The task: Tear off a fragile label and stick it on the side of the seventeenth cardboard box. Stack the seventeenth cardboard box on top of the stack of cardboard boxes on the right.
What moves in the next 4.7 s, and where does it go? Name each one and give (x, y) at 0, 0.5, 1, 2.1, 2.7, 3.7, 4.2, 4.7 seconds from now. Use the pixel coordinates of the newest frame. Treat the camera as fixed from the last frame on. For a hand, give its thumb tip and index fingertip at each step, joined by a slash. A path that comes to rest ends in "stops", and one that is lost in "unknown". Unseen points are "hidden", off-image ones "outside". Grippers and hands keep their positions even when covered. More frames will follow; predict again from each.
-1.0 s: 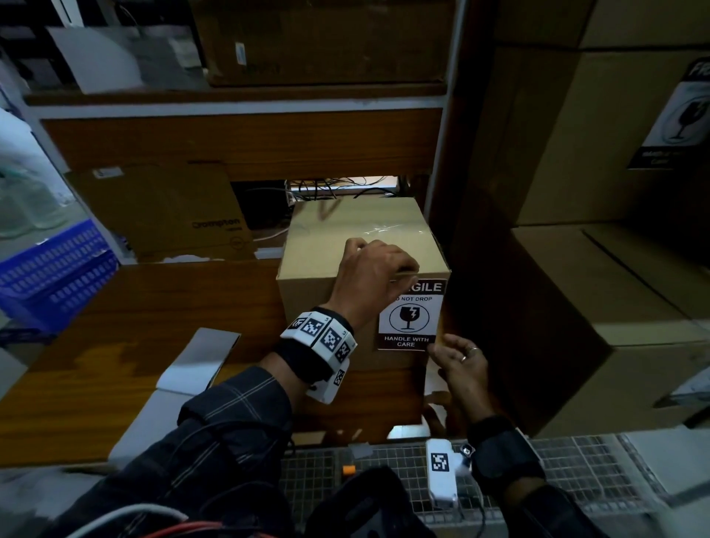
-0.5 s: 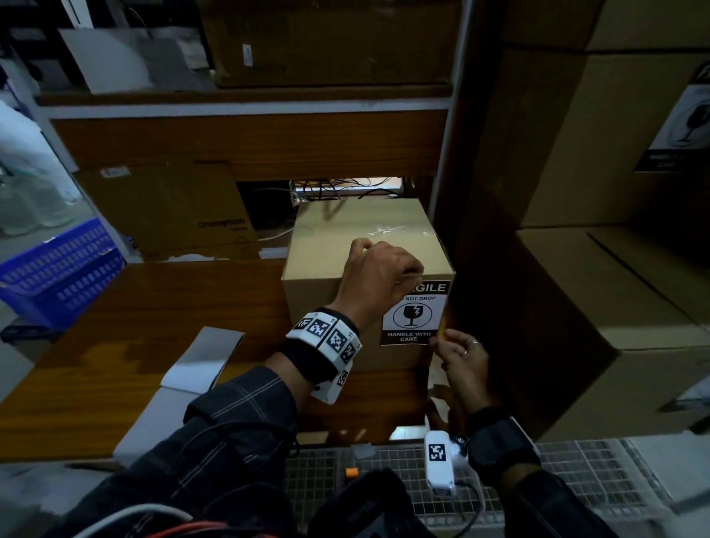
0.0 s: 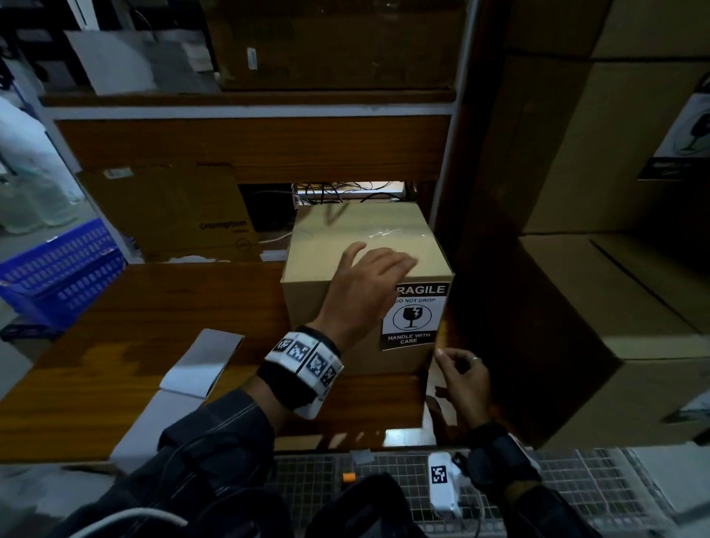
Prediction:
taped cardboard box: (365, 283) (364, 285) (361, 284) (380, 280) (463, 212) outside outside outside
black and white fragile label: (415, 316) (412, 314) (409, 314) (436, 299) (577, 219) outside outside outside
left hand: (396, 294)/(411, 259) (324, 342)/(297, 321) (311, 346)/(289, 309) (302, 333)/(269, 283) (326, 269)/(280, 184) outside outside outside
right hand: (439, 353)/(444, 353) (383, 341)/(434, 323) (394, 324)/(433, 310) (463, 292)/(462, 295) (585, 258)/(629, 197) outside outside outside

